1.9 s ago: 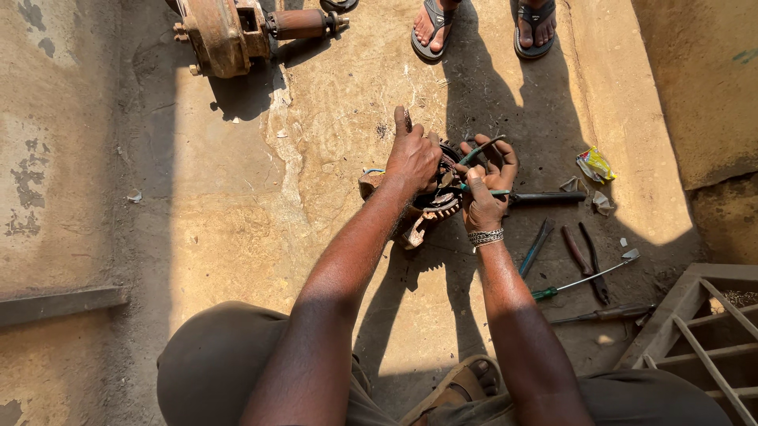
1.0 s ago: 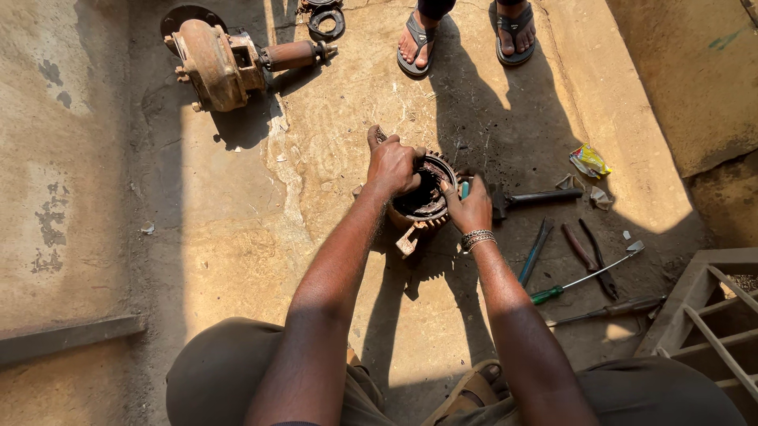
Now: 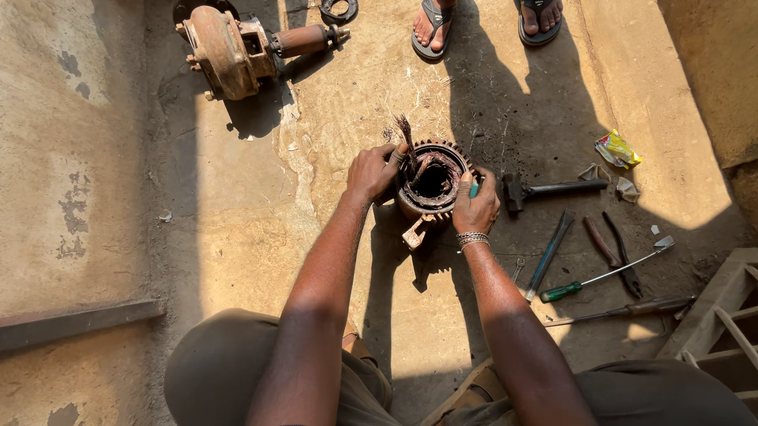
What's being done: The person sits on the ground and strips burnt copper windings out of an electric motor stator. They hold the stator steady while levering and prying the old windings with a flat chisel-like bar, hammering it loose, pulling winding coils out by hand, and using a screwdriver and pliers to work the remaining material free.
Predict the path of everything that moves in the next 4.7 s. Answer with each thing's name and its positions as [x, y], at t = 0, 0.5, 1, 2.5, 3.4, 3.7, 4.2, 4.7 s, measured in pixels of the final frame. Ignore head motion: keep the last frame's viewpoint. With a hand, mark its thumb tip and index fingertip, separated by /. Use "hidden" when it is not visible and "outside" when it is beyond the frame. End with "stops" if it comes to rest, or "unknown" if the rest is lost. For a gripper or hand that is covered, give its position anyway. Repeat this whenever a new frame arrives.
finned motor stator with burnt copper windings: [431, 182] [453, 193] [455, 193] [429, 192] [463, 184] stops
teal-handled cutting pliers: [474, 188] [505, 204] [508, 203] [478, 244] stops
flat steel chisel with teal paint: [550, 253] [550, 253] [550, 253] hidden [725, 135] [600, 173] [553, 156] [548, 153]
left hand: [408, 146]/[398, 149] [426, 154]/[408, 171] [426, 149]/[408, 168] [393, 147]/[379, 161] [434, 139]/[416, 157] [435, 139]/[416, 157] [437, 140]/[417, 160] [439, 141]/[420, 162]
right hand: [466, 171]/[478, 167] [498, 189]/[506, 189] [502, 188]/[509, 189] [510, 225]/[539, 215] [678, 152]/[691, 96] [574, 177]/[575, 155] [553, 142]/[573, 141] [537, 154]/[549, 149]

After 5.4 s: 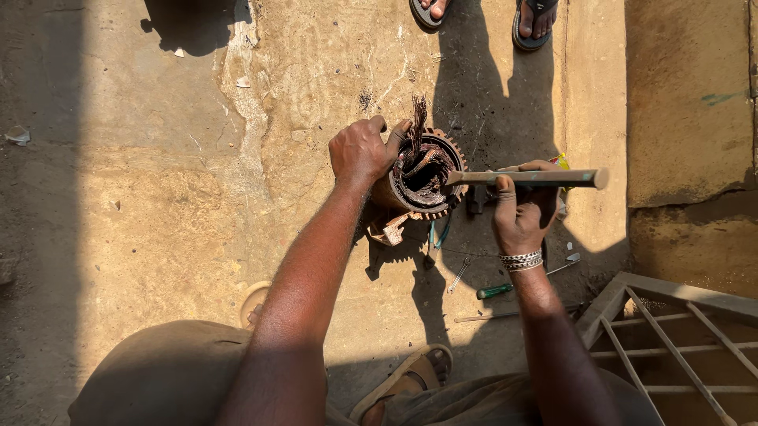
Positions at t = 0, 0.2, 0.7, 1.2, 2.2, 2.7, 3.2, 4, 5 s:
finned motor stator with burnt copper windings: [423, 175] [422, 176] [419, 174] [415, 174] [418, 173] [414, 168] [408, 169] [372, 162] [374, 155]
flat steel chisel with teal paint: [527, 179] [528, 178] [553, 179] [498, 168] [517, 153] [509, 176] [492, 225] [472, 253] [500, 268]
left hand: [408, 124]/[380, 139] [407, 125]/[379, 140] [404, 124]/[376, 139] [400, 124]/[373, 140] [403, 123]/[375, 136] [399, 117]/[373, 132] [390, 116]/[364, 131] [349, 109]/[329, 117] [332, 169]/[331, 185]
right hand: [501, 174]/[523, 167] [504, 174]/[522, 168] [512, 179]/[530, 173] [487, 163]/[496, 162] [497, 153]/[513, 145] [497, 169]/[509, 178] [482, 232]/[496, 222] [455, 239]/[459, 226] [422, 145]/[425, 144]

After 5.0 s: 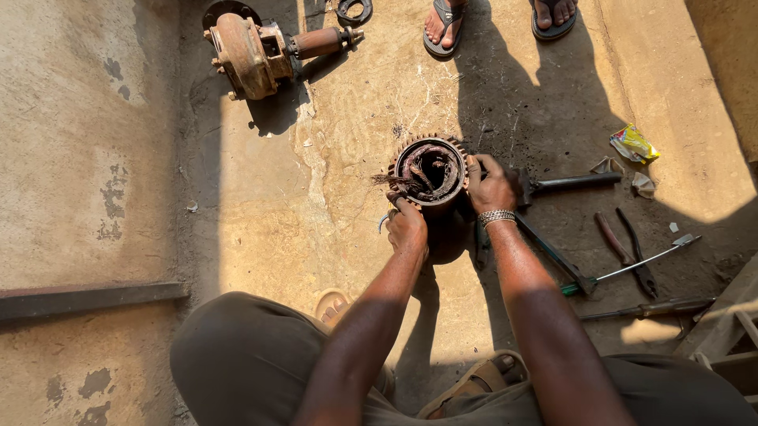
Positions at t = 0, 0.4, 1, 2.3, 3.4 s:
left hand: [393, 196]/[401, 213] [438, 203]/[427, 221] [421, 187]/[417, 168] [451, 190]/[422, 165] [454, 177]/[423, 164]
right hand: [468, 156]/[476, 155] [503, 137]/[505, 145] [478, 157]/[476, 171] [469, 155]/[482, 166] [486, 172]/[483, 177]

